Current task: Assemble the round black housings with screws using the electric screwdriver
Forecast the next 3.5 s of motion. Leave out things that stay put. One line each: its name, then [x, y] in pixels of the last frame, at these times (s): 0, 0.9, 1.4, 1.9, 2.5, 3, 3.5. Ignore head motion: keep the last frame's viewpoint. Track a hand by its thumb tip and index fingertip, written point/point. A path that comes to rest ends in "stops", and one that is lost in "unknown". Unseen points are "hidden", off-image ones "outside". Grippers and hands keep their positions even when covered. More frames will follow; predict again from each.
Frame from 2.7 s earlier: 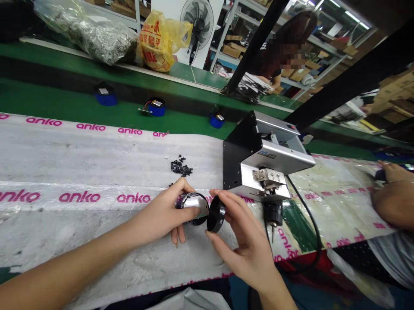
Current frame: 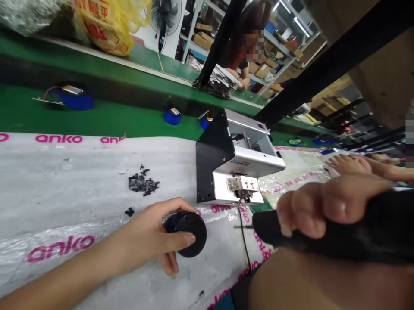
round black cover: [191, 234] [190, 236] [188, 238] [189, 235] [185, 222] stops
left hand: [197, 235]/[196, 219] [194, 237]/[199, 218] [193, 241]/[198, 226] [199, 232]/[196, 215] [192, 245]/[195, 208] [193, 246]/[198, 208] [192, 238]/[193, 208]

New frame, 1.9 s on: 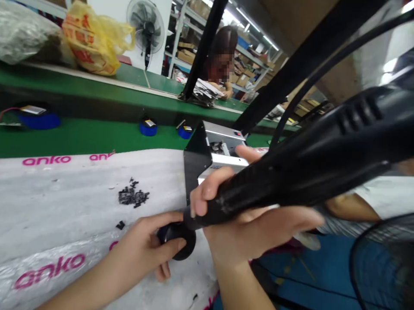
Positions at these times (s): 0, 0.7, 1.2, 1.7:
round black cover: [180, 241] [177, 228] stops
black electric screwdriver: [310, 159] [279, 172] [256, 181] [324, 152]
left hand: [189, 237]/[188, 221] [184, 250]/[185, 214] [185, 251]/[187, 213] [184, 244]/[183, 215]

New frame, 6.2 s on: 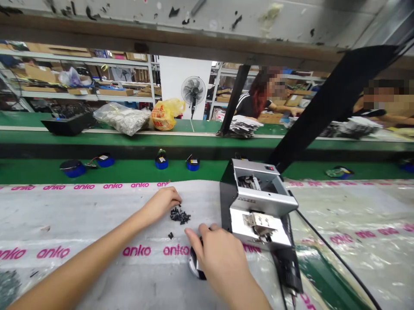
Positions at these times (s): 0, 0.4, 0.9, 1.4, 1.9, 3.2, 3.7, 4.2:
round blue housing with silver disc: [197, 263] [196, 256] [191, 253] [188, 254] [186, 253] [189, 255] stops
left hand: [181, 201]/[183, 206] [179, 209]/[180, 208] [177, 219]/[178, 223] [177, 215]/[172, 231] [176, 217]/[172, 233] [195, 275]/[201, 241] [191, 251]/[191, 261] [191, 248]/[189, 250]
right hand: [193, 231]/[199, 234] [189, 231]/[186, 217] [185, 234]/[180, 228] [180, 239]/[175, 232] [179, 238]/[173, 232] [202, 265]/[197, 241] [202, 269]/[205, 249] [199, 273]/[202, 252]

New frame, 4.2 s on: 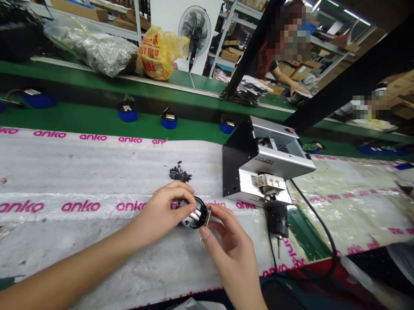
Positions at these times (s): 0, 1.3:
left hand: [196, 204]/[194, 206] [190, 224]/[204, 200]
right hand: [204, 226]/[207, 208] [197, 224]/[181, 215]

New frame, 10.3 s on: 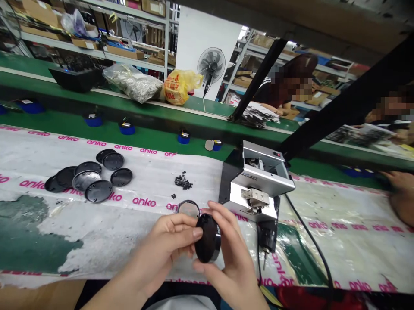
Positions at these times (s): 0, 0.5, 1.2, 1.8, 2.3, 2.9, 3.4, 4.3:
round blue housing with silver disc: [188, 212] [188, 212] [188, 217] [189, 219] [186, 219] [179, 219] [182, 218] [204, 213]
round black cover: [207, 238] [207, 238] [218, 231] [204, 220] [195, 218] [187, 218] [187, 219] [210, 216]
left hand: [205, 227]/[201, 226] [213, 265]/[213, 226] [185, 229]/[190, 194] [187, 231]/[196, 220] [187, 232]/[190, 219] [189, 234]/[188, 205] [194, 217]/[189, 204] [219, 213]/[216, 209]
right hand: [198, 259]/[212, 214] [215, 249]/[209, 222] [214, 249]/[219, 224] [202, 234]/[204, 208] [194, 232]/[193, 204] [185, 236]/[178, 205] [242, 218]/[245, 201] [357, 175]/[321, 169]

